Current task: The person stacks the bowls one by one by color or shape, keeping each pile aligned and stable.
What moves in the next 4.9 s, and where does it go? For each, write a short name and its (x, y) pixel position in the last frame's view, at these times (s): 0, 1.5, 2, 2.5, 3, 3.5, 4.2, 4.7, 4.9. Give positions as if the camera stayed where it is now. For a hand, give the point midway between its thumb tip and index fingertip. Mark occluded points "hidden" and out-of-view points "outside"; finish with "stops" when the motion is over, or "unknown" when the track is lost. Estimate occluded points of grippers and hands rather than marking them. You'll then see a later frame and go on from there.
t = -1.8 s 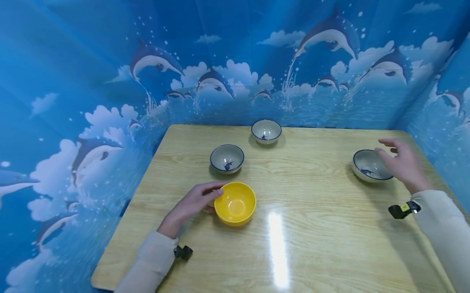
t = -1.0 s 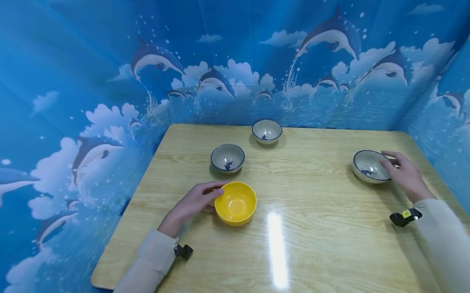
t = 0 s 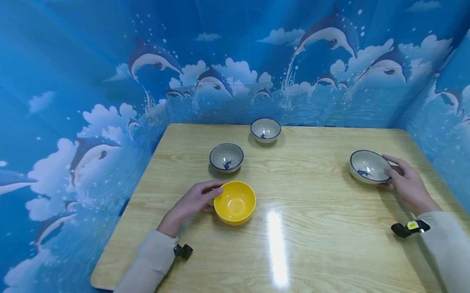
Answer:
blue-rimmed ceramic bowl: (370, 167) (338, 198) (331, 205) stops
right hand: (382, 159) (348, 184) (341, 189) stops

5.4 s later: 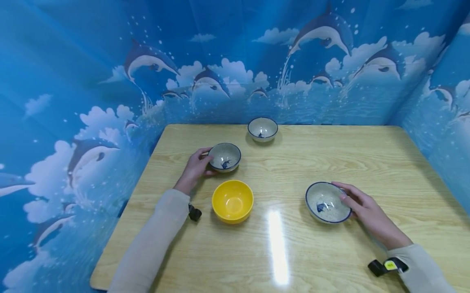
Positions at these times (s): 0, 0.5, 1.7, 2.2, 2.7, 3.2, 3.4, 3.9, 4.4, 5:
blue-rimmed ceramic bowl: (328, 203) (328, 203) (329, 203) (329, 203) (329, 205) (329, 210) (329, 213) (329, 216) stops
blue-rimmed ceramic bowl: (224, 157) (227, 154) (270, 152) (291, 159) (308, 174) (322, 184) (324, 187) (327, 193) (328, 196) (330, 199)
left hand: (211, 151) (213, 148) (256, 140) (278, 146) (296, 160) (310, 170) (313, 172) (317, 176) (319, 179) (319, 183)

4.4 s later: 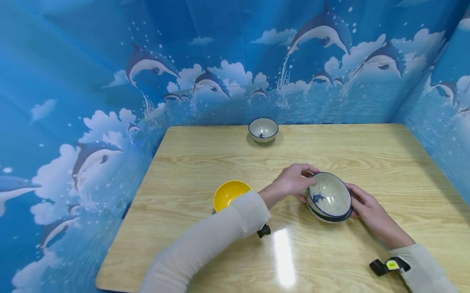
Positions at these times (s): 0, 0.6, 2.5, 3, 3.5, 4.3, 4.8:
left hand: (319, 177) (320, 181) (319, 183) (315, 177) (302, 158) (272, 135) (259, 126)

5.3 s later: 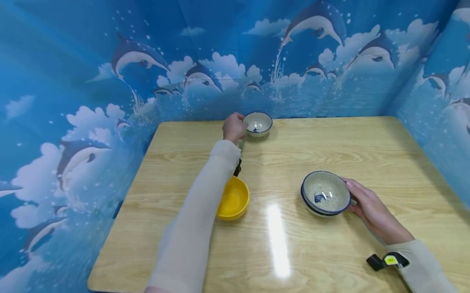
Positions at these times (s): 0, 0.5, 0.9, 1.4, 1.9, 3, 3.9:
blue-rimmed ceramic bowl: (257, 124) (257, 124) (257, 124) (257, 123) (258, 124) (272, 127) (293, 142)
left hand: (244, 121) (243, 120) (243, 121) (245, 123) (244, 123) (258, 122) (280, 134)

